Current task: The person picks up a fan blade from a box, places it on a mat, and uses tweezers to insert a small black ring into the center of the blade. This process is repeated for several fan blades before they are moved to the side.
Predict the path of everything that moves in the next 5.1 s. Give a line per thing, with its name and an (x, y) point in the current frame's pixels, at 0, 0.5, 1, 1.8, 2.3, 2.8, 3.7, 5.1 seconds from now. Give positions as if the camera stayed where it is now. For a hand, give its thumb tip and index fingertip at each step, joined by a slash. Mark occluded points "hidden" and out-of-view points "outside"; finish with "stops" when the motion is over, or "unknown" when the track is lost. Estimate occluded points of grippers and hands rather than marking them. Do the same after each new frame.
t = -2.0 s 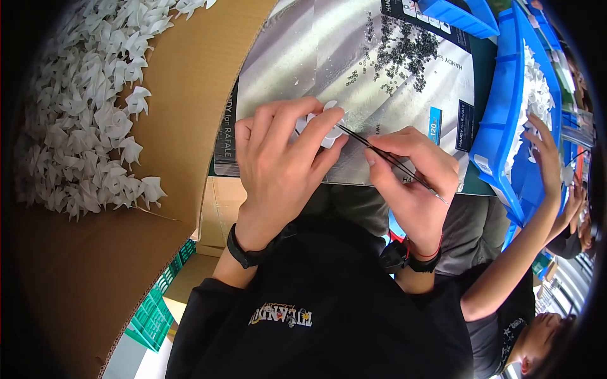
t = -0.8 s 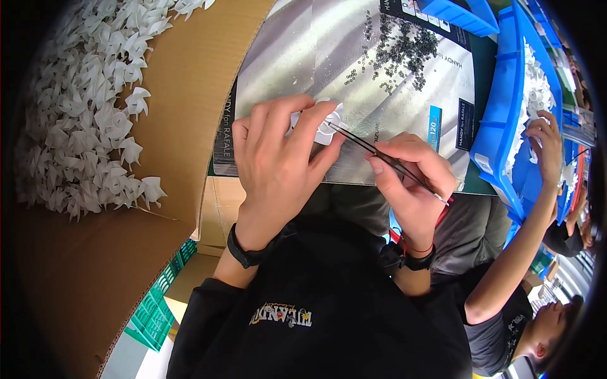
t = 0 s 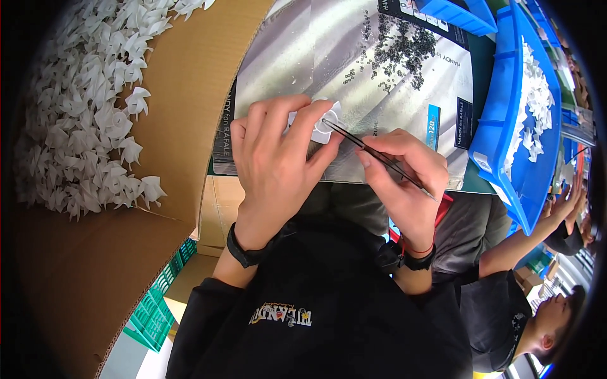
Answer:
black tweezers: (377, 155) (397, 157) (545, 203) (423, 112) (421, 113) (384, 153) (378, 153) (439, 148)
white plastic fan blade: (321, 121) (340, 121) hidden hidden hidden hidden hidden hidden
small black ring: hidden hidden hidden hidden (374, 75) (327, 117) (323, 116) hidden
left hand: (327, 137)/(328, 107) (333, 137)/(333, 103) (329, 142)/(352, 121) (329, 139)/(327, 112) (329, 139)/(326, 111) (332, 133)/(323, 101) (329, 136)/(321, 104) (222, 2)/outside
right hand: (368, 160)/(371, 145) (384, 157)/(389, 146) (533, 171)/(537, 164) (407, 109)/(413, 101) (406, 111)/(411, 103) (369, 157)/(376, 141) (368, 158)/(369, 141) (431, 146)/(441, 140)

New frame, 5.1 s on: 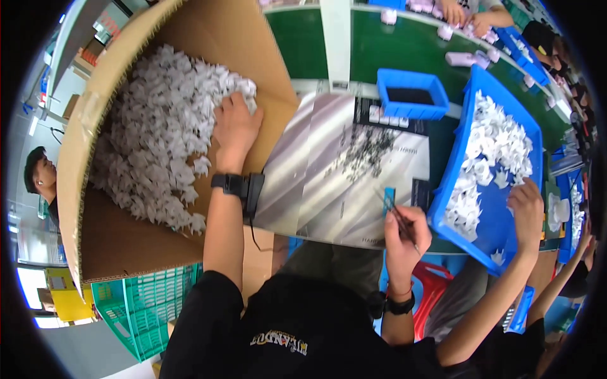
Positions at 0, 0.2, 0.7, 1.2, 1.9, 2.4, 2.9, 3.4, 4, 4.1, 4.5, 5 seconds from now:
black tweezers: (398, 218) (396, 220) (396, 218) (396, 219) (394, 219) (392, 218) (370, 195) (368, 194) (360, 215) (357, 216) stops
white plastic fan blade: hidden hidden (248, 122) (285, 158) (301, 173) (301, 173) (317, 182) (322, 190) stops
white plastic fan blade: hidden hidden hidden (245, 131) (247, 131) (283, 184) (294, 189) hidden hidden hidden hidden hidden
small black ring: hidden hidden hidden hidden hidden hidden hidden (337, 170) (325, 191) (323, 192) stops
left hand: (263, 110)/(241, 93) (264, 108)/(244, 89) (256, 124)/(252, 110) (288, 159)/(284, 146) (255, 134)/(250, 119) (294, 194)/(287, 172) (314, 197)/(307, 174) (313, 203)/(307, 184) (319, 207)/(310, 191) stops
right hand: (392, 217)/(399, 212) (389, 218)/(395, 212) (388, 214)/(395, 209) (388, 216)/(395, 211) (387, 218)/(394, 211) (383, 216)/(389, 209) (358, 195)/(361, 188) (356, 193)/(359, 186) (352, 218)/(356, 206) (350, 220)/(353, 208) (344, 219)/(346, 206) (345, 217)/(346, 207)

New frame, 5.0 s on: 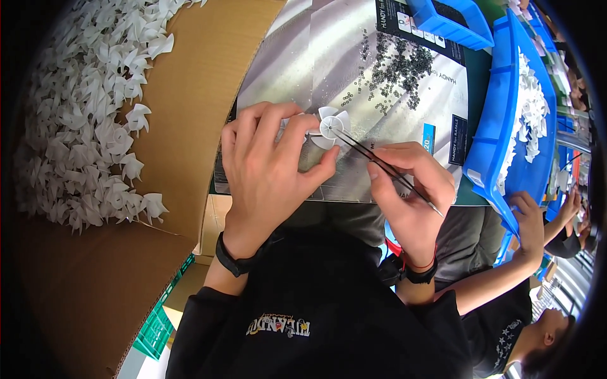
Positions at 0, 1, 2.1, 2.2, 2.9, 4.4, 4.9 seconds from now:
black tweezers: (389, 169) (410, 145) (394, 174) (394, 176) (387, 181) (398, 143) (397, 133)
left hand: (324, 147)/(312, 128) (333, 159)/(334, 124) (337, 157)/(337, 125) (337, 157)/(337, 125) (335, 158)/(336, 125) (337, 165)/(331, 128) (341, 164)/(333, 128)
right hand: (371, 166)/(376, 154) (391, 140)/(396, 133) (385, 175)/(393, 163) (382, 176)/(390, 164) (372, 180)/(377, 165) (380, 140)/(384, 128) (378, 129)/(383, 118)

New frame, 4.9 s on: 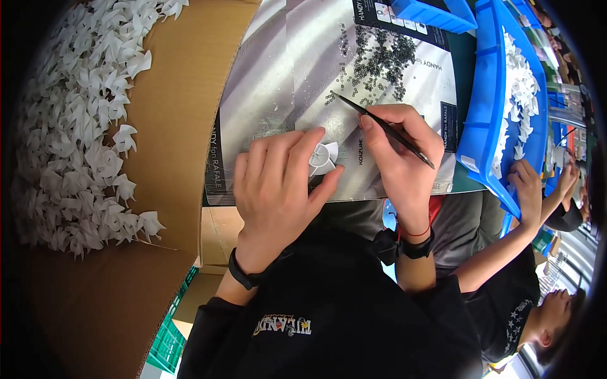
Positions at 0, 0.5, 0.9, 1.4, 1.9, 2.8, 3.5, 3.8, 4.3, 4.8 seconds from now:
black tweezers: (385, 127) (389, 167) (376, 178) (372, 184) (373, 182) (533, 194) (410, 156) stops
white plastic fan blade: hidden hidden hidden hidden hidden hidden hidden (192, 79) (192, 79) (222, 87)
white plastic fan blade: hidden hidden hidden hidden hidden hidden hidden hidden (123, 77) (203, 87)
small black ring: (331, 92) (329, 137) (317, 150) (315, 150) (318, 150) hidden hidden hidden hidden hidden
left hand: (331, 164)/(319, 129) (328, 163)/(310, 119) (328, 162)/(311, 117) (326, 162)/(312, 118) (328, 164)/(314, 118) (191, 114)/(143, 102) (151, 44)/(120, 31) (124, 33)/(99, 36) (81, 47)/(87, 51) (240, 74)/(238, 64)
right hand: (366, 124)/(369, 113) (375, 165)/(380, 152) (364, 185)/(366, 169) (361, 186)/(360, 171) (365, 187)/(366, 174) (518, 168)/(523, 164) (401, 156)/(411, 142) stops

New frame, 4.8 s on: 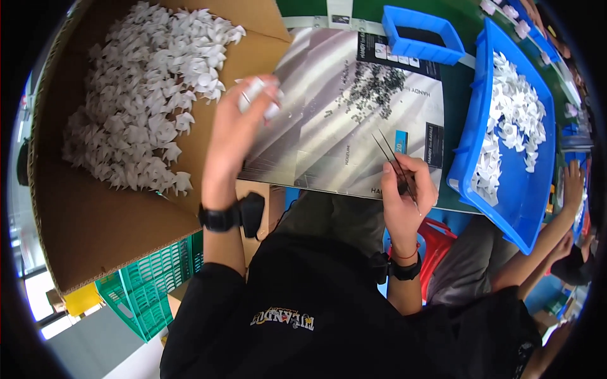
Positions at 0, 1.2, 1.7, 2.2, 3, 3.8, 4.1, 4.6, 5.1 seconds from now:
black tweezers: (399, 171) (403, 169) (380, 143) (376, 139) (382, 155) (368, 183) (366, 184) (382, 185) (452, 199)
white plastic fan blade: (266, 100) (326, 154) (329, 156) (333, 159) (334, 156) (329, 154) (329, 154) (341, 150) hidden
white plastic fan blade: (250, 93) (294, 154) (296, 145) (300, 149) hidden hidden hidden (305, 148) (309, 156)
small black ring: hidden hidden hidden (338, 113) (341, 125) (328, 152) (328, 153) (342, 149) hidden
left hand: (275, 88)/(276, 83) (301, 162)/(307, 135) (332, 169)/(325, 138) (339, 172)/(330, 144) (339, 170)/(330, 141) (335, 169)/(329, 141) (335, 168)/(329, 141) (329, 175)/(329, 136) (311, 173)/(312, 144)
right hand: (389, 168)/(397, 157) (393, 162)/(400, 154) (366, 142)/(369, 130) (365, 138)/(366, 128) (369, 154)/(374, 142) (359, 186)/(362, 172) (360, 189)/(359, 173) (374, 185)/(378, 170) (431, 176)/(442, 162)

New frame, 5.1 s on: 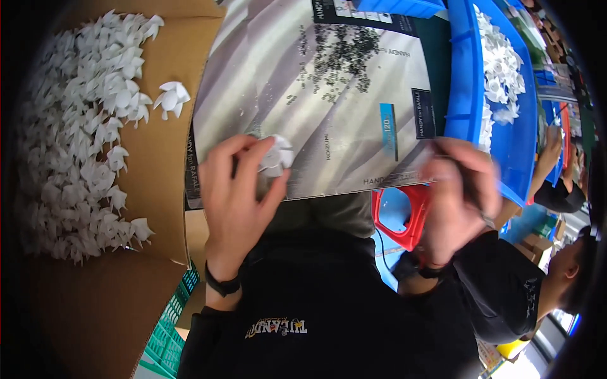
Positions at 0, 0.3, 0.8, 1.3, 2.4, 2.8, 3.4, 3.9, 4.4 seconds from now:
black tweezers: (465, 185) (356, 127) (360, 131) (360, 176) (354, 185) (520, 186) (367, 142) (343, 126) (348, 159)
white plastic fan blade: (273, 156) (296, 152) (300, 155) (299, 153) (296, 152) (504, 106) hidden hidden hidden
white plastic fan blade: (172, 99) (172, 99) (172, 99) (172, 99) (172, 99) (172, 99) (277, 149) (276, 150) (281, 146)
small black ring: hidden hidden (303, 103) (300, 153) hidden hidden hidden hidden hidden
small black ring: hidden hidden hidden hidden hidden hidden hidden (290, 98) (287, 133)
left hand: (280, 174)/(272, 142) (300, 169)/(294, 134) (309, 172)/(297, 136) (310, 170)/(297, 134) (305, 174)/(289, 133) (187, 103)/(166, 82) (270, 154)/(271, 132) (280, 155)/(271, 130) (289, 157)/(278, 130)
right hand: (436, 160)/(446, 141) (336, 128)/(336, 115) (341, 135)/(342, 121) (347, 183)/(350, 167) (341, 180)/(341, 165) (496, 150)/(511, 144) (347, 143)/(354, 135) (325, 126)/(330, 121) (335, 160)/(341, 150)

